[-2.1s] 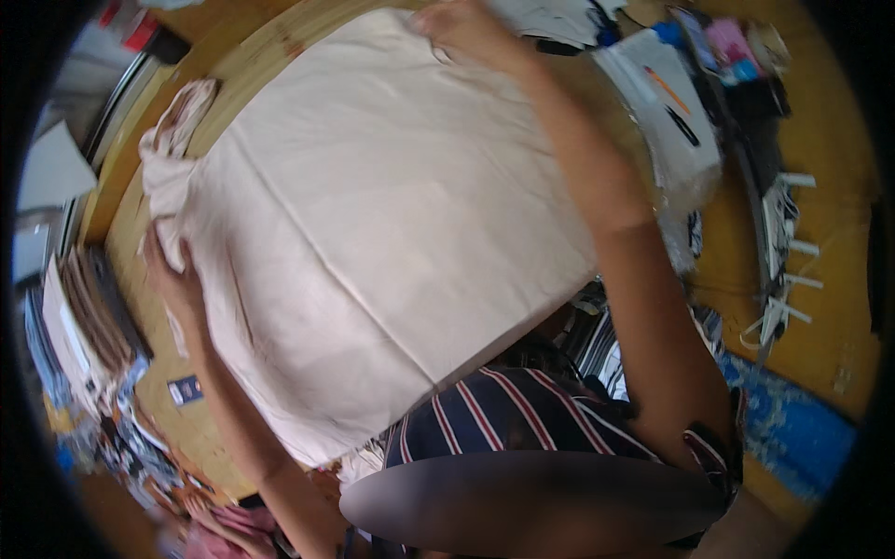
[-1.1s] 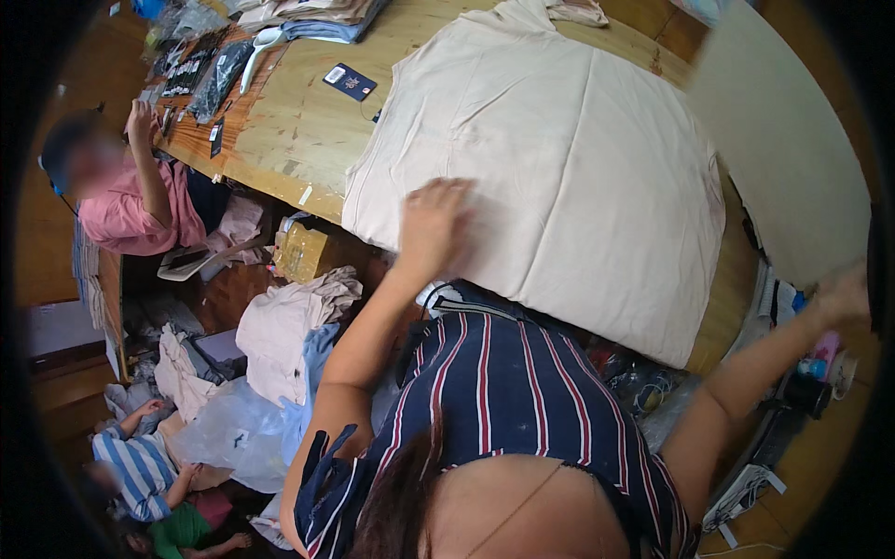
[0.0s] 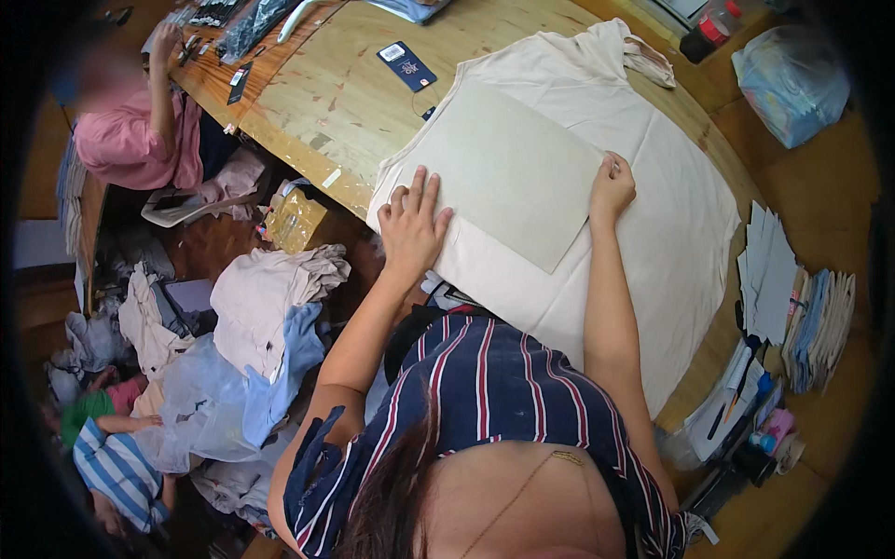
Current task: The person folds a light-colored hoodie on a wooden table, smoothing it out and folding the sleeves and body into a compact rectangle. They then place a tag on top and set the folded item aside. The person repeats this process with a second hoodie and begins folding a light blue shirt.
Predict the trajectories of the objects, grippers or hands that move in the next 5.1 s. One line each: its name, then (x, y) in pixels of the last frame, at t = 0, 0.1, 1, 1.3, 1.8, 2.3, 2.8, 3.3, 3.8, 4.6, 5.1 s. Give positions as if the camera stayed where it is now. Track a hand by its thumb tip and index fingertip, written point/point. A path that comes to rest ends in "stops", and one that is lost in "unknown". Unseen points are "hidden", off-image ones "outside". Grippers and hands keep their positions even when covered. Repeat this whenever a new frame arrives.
cream long-sleeved shirt with navy tag: (587, 224) (587, 224) (605, 207) (605, 209) (591, 250) (573, 246) (580, 241) (593, 256) (578, 255) (587, 261) (612, 298)
pale cardboard insert sheet: (510, 175) (510, 174) (498, 206) stops
left hand: (448, 212)/(435, 178) (448, 210)/(433, 176) (537, 52)/(528, 36) (547, 42)/(534, 31) (428, 189)/(474, 140) (435, 207)/(453, 167) (446, 206)/(455, 137) (419, 180)/(459, 141) (493, 134)/(507, 103) (307, 214)/(296, 203) (329, 332)/(344, 285)
right hand: (608, 159)/(609, 154) (607, 158)/(608, 154) (722, 211)/(732, 203) (745, 220)/(750, 212) (713, 344)/(717, 337) (652, 132)/(664, 135) (701, 68)/(692, 64) (453, 346)/(422, 308) (685, 283)/(684, 273) (636, 407)/(654, 402) (635, 430)/(643, 421)

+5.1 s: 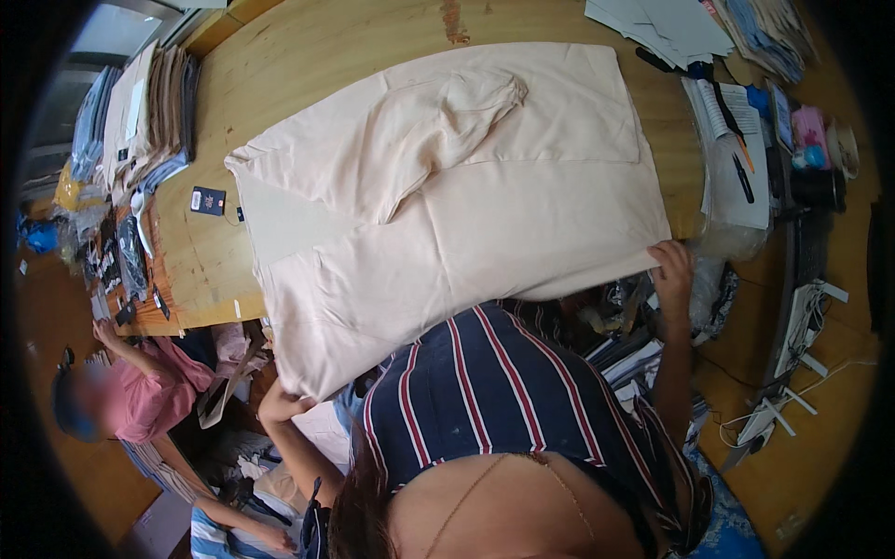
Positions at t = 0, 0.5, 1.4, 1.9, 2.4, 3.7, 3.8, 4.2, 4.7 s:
cream long-sleeved shirt with navy tag: (441, 203) (434, 152) (413, 163) (415, 165) (379, 184) (376, 180) (374, 180) (382, 179) (351, 188)
left hand: (314, 404)/(304, 363) (234, 171)/(252, 159) (282, 262)/(266, 246) (275, 254)/(265, 234) (270, 258)/(249, 235) (503, 179)/(491, 130) (504, 179)/(489, 130) (461, 135)/(441, 106) (414, 159)/(385, 111)
right hand: (658, 265)/(656, 251) (636, 91)/(642, 76) (466, 125)/(433, 92) (357, 4)/outside outside (613, 159)/(637, 154) (617, 157)/(640, 146) (579, 127)/(605, 97) (483, 238)/(461, 222)

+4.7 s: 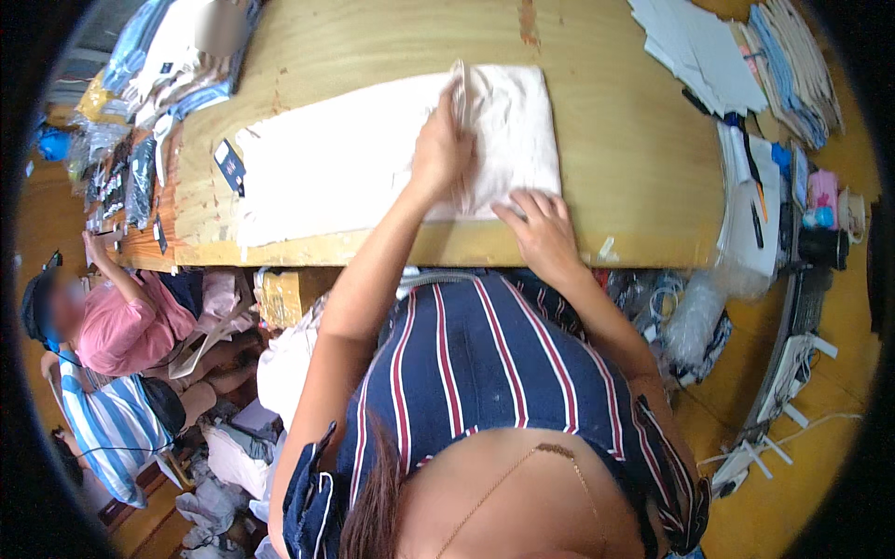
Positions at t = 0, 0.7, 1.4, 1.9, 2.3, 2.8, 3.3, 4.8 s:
cream long-sleeved shirt with navy tag: (399, 151) (388, 156) (413, 172) (407, 174) (405, 175) (405, 174) (404, 168) (363, 159)
left hand: (468, 138)/(452, 84) (546, 201)/(536, 155) (437, 177)/(435, 170) (331, 221)/(325, 219) (342, 229)/(332, 217) (322, 231)/(329, 225) (317, 232)/(333, 227) (381, 254)/(373, 224)
right hand: (518, 228)/(501, 207) (487, 114)/(457, 87) (543, 37)/(533, 33) (350, 95)/(355, 91) (368, 79)/(369, 85) (354, 86)/(348, 88) (346, 90)/(346, 92) (454, 149)/(442, 135)

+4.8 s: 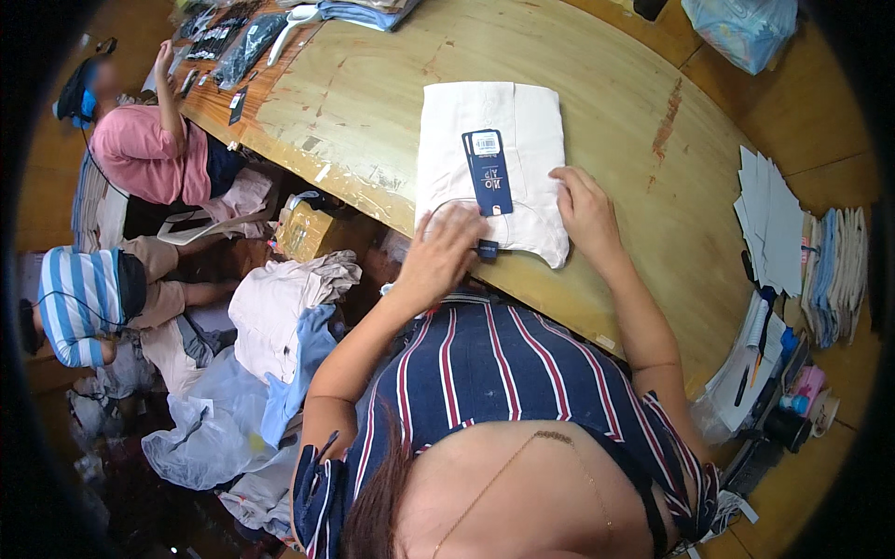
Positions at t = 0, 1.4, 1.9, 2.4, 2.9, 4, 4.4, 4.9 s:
black thread snips: (744, 381) (744, 381) (723, 296) (533, 178) (578, 149) (545, 237) (539, 247) (546, 242)
left hand: (459, 253)/(470, 225) (474, 170)/(497, 172) (475, 198)/(489, 189) (482, 201)/(496, 190) (504, 180)/(506, 175) (504, 243)/(505, 238) stops
right hand: (567, 205)/(563, 189) (737, 388)/(745, 383) (709, 289)/(717, 283) (517, 187)/(525, 186) (566, 140)/(577, 146) (532, 244)/(544, 229) (532, 256)/(541, 239) (535, 251)/(544, 238)

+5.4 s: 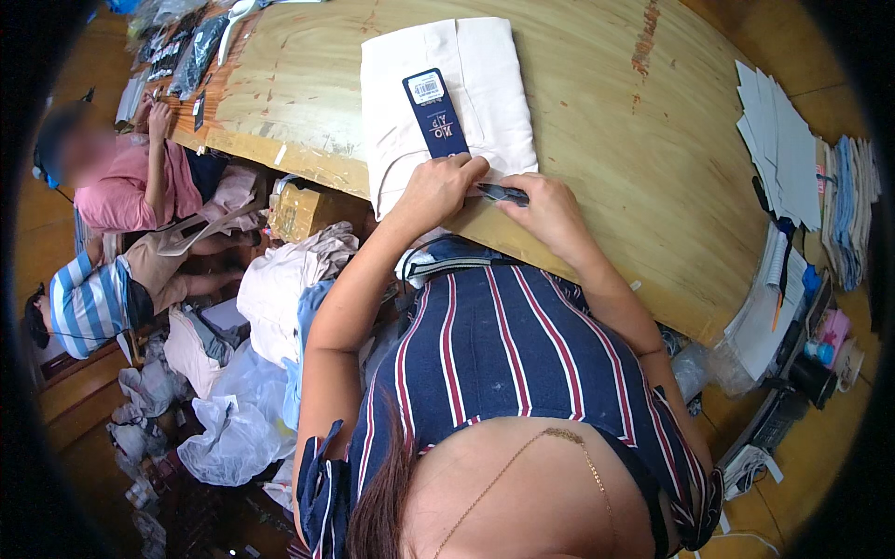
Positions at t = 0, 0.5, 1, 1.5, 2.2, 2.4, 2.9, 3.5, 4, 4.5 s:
cream long-sleeved shirt with navy tag: (447, 112) (448, 111) (446, 112) (449, 115) (442, 116) (422, 105) outside outside outside outside
black thread snips: (502, 193) (501, 192) (499, 190) (557, 254) (685, 153) (685, 153) (685, 153) (685, 153) (685, 153) (688, 191)
left hand: (475, 186)/(475, 173) (475, 182)/(477, 172) (475, 181)/(477, 171) (421, 271)/(415, 266) (406, 187)/(386, 187) (381, 176)/(365, 173) outside outside outside (518, 318)/(554, 307)
right hand: (504, 203)/(507, 184) (501, 202)/(502, 183) (499, 201)/(501, 182) (561, 266)/(549, 237) (516, 144)/(517, 134) (504, 146)/(500, 129) outside (576, 52)/(589, 31) (661, 176)/(676, 181) (674, 204)/(676, 199)

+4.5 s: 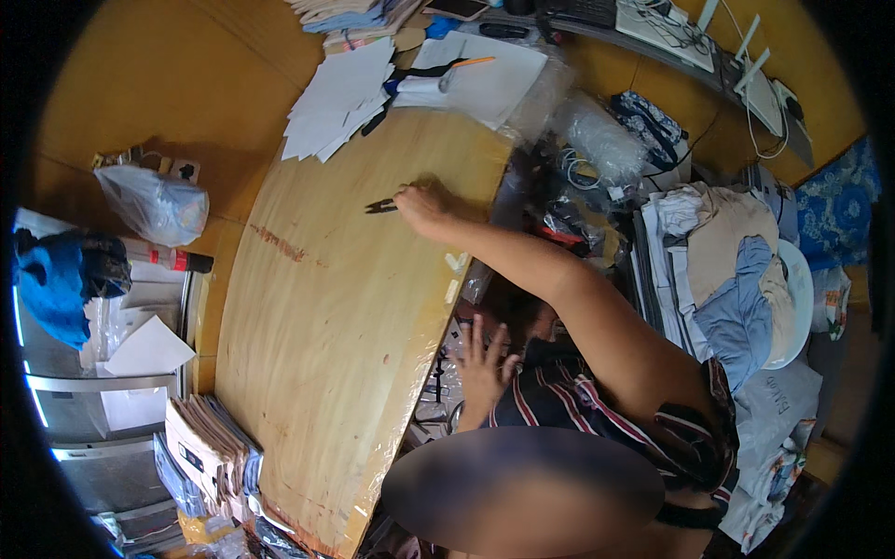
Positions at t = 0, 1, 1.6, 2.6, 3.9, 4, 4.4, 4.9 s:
light blue buttoned shirt: (736, 310) (736, 310) (805, 349) (397, 390) (361, 315) (357, 312) (390, 302) (338, 340)
left hand: (510, 357)/(497, 325) (542, 359)/(561, 349) (647, 303)/(665, 278) outside (318, 398)/(296, 391) (351, 414)/(323, 402) (315, 471)/(297, 466) (345, 416)/(334, 417)
right hand: (405, 210)/(403, 206) (745, 424)/(747, 424) (819, 341)/(818, 338) (580, 132)/(563, 127) (362, 185)/(355, 162) (382, 178)/(374, 156) (431, 136)/(422, 129) (329, 368)/(320, 368)

